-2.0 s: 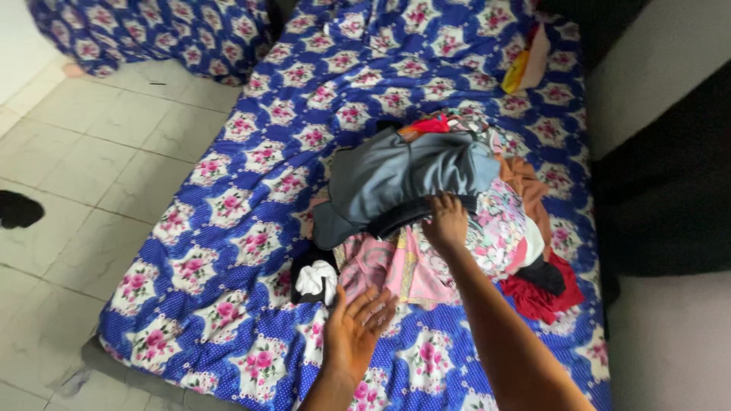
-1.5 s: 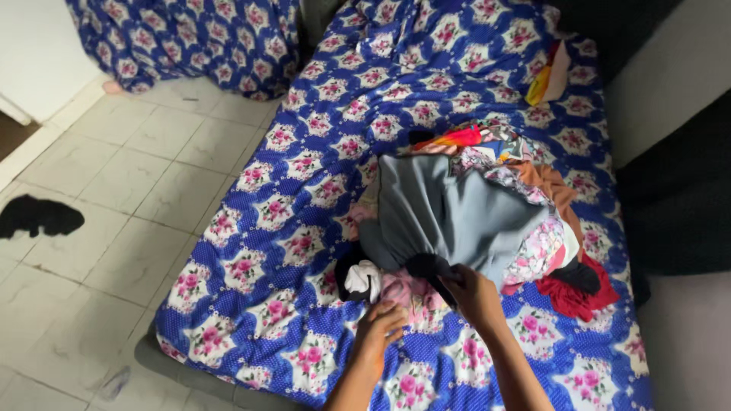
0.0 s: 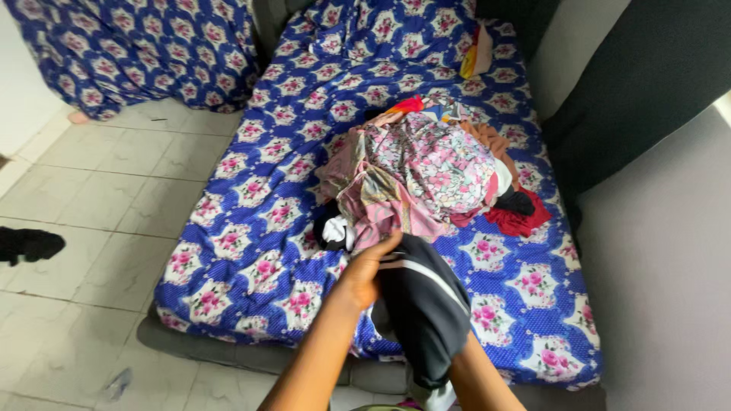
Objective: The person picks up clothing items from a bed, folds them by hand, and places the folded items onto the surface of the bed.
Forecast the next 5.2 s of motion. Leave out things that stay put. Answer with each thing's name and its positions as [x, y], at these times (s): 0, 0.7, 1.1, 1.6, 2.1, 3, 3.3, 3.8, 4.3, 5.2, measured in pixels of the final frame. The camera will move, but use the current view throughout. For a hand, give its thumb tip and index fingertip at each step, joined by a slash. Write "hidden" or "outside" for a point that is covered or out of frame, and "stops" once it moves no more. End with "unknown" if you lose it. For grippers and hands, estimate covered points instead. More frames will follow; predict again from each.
dark shorts with white stripes: [423, 303] [391, 294] [408, 262] [383, 274] [397, 307] [430, 293] [401, 290] [402, 317] [445, 329] [410, 302]
left hand: [398, 231]/[409, 243] [328, 229]/[333, 232] [394, 323]/[385, 285] [352, 258]/[359, 254] [381, 315]/[386, 274] [287, 234]/[351, 231] [332, 242]/[393, 247] [339, 295]/[417, 298] [420, 359]/[466, 325] [320, 242]/[357, 243]
right hand: [402, 274]/[393, 263] [420, 303]/[408, 283] [403, 245]/[390, 228] [419, 283]/[410, 276] [409, 289]/[410, 296] [523, 275]/[535, 264] [485, 294]/[474, 283] [388, 309]/[376, 310] [420, 310]/[407, 309] [463, 280]/[448, 279]

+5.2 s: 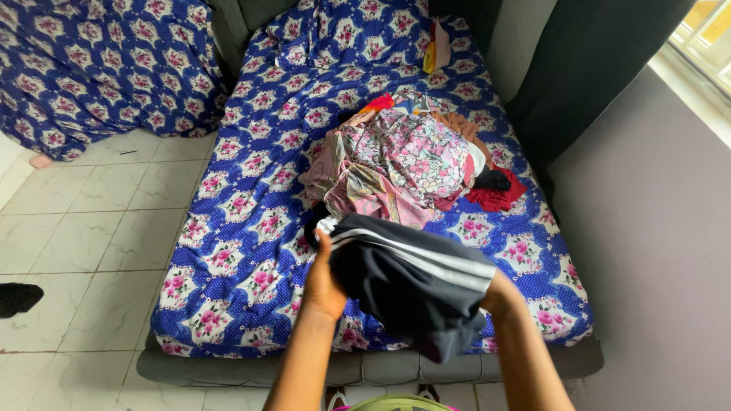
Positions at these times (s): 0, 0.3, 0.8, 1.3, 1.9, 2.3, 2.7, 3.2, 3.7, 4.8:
dark shorts with white stripes: [411, 283] [394, 261] [372, 292] [386, 287] [432, 276] [420, 274] [411, 267] [404, 247] [395, 248] [447, 289]
left hand: [320, 234]/[355, 233] [284, 234]/[297, 229] [367, 252]/[388, 249] [405, 283]/[409, 260] [390, 291]/[376, 276] [369, 254]/[350, 257] [332, 236]/[333, 220] [333, 230]/[314, 210] [327, 217]/[300, 207] [422, 272]/[422, 252]
right hand: [457, 257]/[443, 259] [547, 238]/[552, 229] [396, 269]/[395, 240] [404, 253]/[410, 233] [501, 229]/[505, 219] [500, 226]/[504, 211] [516, 223]/[517, 204] [499, 209]/[481, 205] [481, 230]/[497, 205] [473, 253]/[466, 228]

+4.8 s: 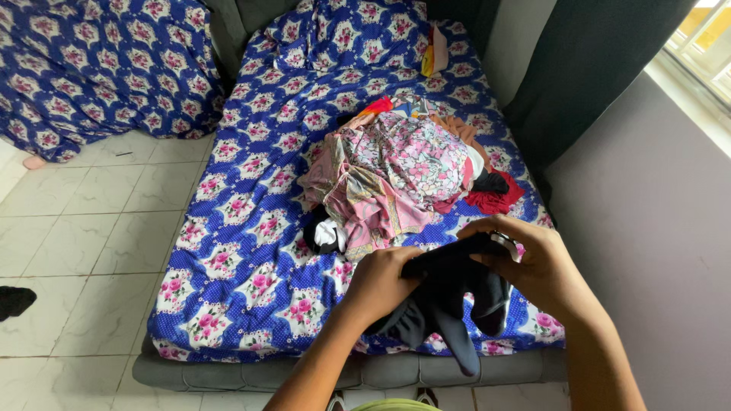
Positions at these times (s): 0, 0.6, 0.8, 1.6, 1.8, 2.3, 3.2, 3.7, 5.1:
dark shorts with white stripes: [445, 295] [376, 293] [382, 283] [385, 287] [390, 303] [420, 320] [407, 323] [410, 300] [380, 318]
left hand: [421, 277]/[421, 257] [363, 236]/[370, 224] [356, 232]/[360, 218] [359, 241]/[354, 217] [357, 252]/[359, 239] [396, 297]/[394, 261] [402, 289]/[387, 254] [384, 271]/[387, 261] [352, 266]/[339, 242]
right hand: [472, 259]/[465, 234] [417, 298]/[411, 280] [421, 297]/[402, 289] [416, 289]/[424, 266] [420, 291]/[423, 264] [437, 290]/[439, 264] [448, 282]/[446, 249] [471, 263]/[467, 208] [433, 335]/[419, 284]

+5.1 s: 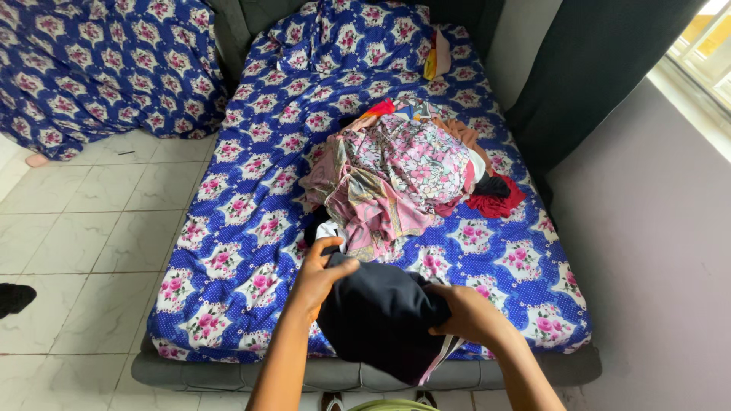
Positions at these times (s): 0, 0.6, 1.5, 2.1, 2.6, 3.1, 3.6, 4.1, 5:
dark shorts with white stripes: [383, 317] [394, 303] [408, 282] [452, 253] [431, 271] [415, 286] [413, 244] [362, 229] [406, 292]
left hand: [355, 265]/[343, 241] [348, 274]/[347, 262] [495, 200]/[478, 176] [393, 299]/[428, 242] [389, 237]/[397, 238] [383, 258]/[395, 251] [366, 233]/[379, 223] [333, 238]/[337, 224] [347, 278]/[344, 261]
right hand: [435, 336]/[422, 284] [458, 307]/[452, 274] [439, 258]/[417, 262] [474, 245]/[449, 245] [473, 246]/[446, 245] [449, 254]/[422, 261] [448, 251]/[422, 246] [450, 247]/[419, 246] [469, 270]/[457, 268]

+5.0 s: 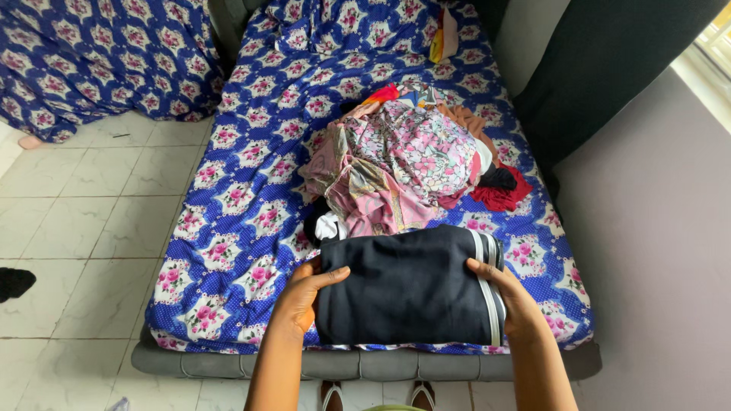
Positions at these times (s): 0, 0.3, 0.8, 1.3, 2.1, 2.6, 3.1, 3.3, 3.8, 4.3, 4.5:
dark shorts with white stripes: [409, 288] [376, 279] [312, 262] [279, 218] [246, 226] [239, 239] stops
pink and yellow patterned garment: [363, 194] [363, 194] [363, 194] [363, 194] [363, 194] [321, 173] [392, 190] [425, 189] [479, 216] [483, 224] [486, 214]
left hand: [347, 273]/[344, 255] [318, 270]/[316, 253] [265, 262]/[263, 257] [248, 211]/[232, 208] [259, 235]/[241, 227] [333, 226]/[331, 232] [396, 250]/[403, 236] [402, 252]/[405, 248] [417, 247]/[395, 254] [411, 258]/[410, 256] [426, 231]/[426, 226]
right hand: [474, 265]/[461, 261] [438, 252]/[429, 247] [358, 237]/[361, 236] [320, 202]/[333, 201] [304, 219]/[297, 197] [368, 246]/[363, 250] [431, 237]/[416, 240] [441, 216]/[435, 219] [480, 202]/[465, 197] [509, 226]/[496, 226] [471, 258]/[465, 231]

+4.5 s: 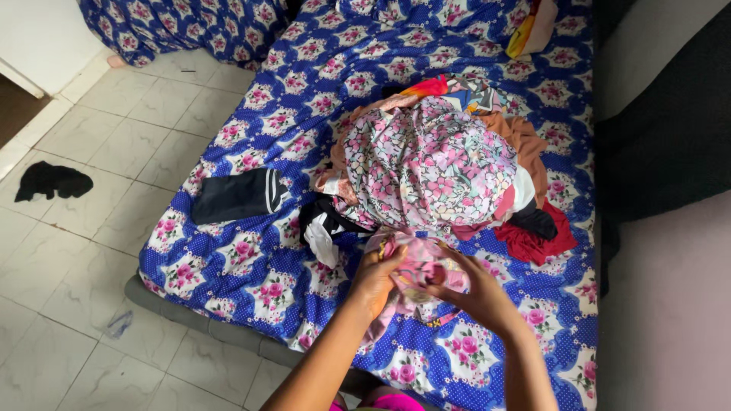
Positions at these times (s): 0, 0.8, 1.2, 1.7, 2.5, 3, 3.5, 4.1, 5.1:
pink and yellow patterned garment: [413, 276] [330, 261] [249, 251] [260, 205] [258, 233] [219, 208] [221, 207] [231, 213] [351, 261]
left hand: [399, 248]/[403, 242] [379, 265]/[384, 259] [338, 257]/[345, 253] [334, 223]/[341, 217] [311, 224]/[319, 217] [301, 226]/[311, 220] [269, 203]/[281, 198] [318, 201]/[333, 195] [330, 219]/[343, 210]
right hand: [443, 293]/[451, 259] [375, 235]/[357, 234] [426, 266]/[410, 278] [385, 228]/[390, 221] [371, 207]/[368, 204] [343, 233]/[347, 214] [393, 238]/[380, 242] [328, 277]/[345, 268] [507, 235]/[493, 231]

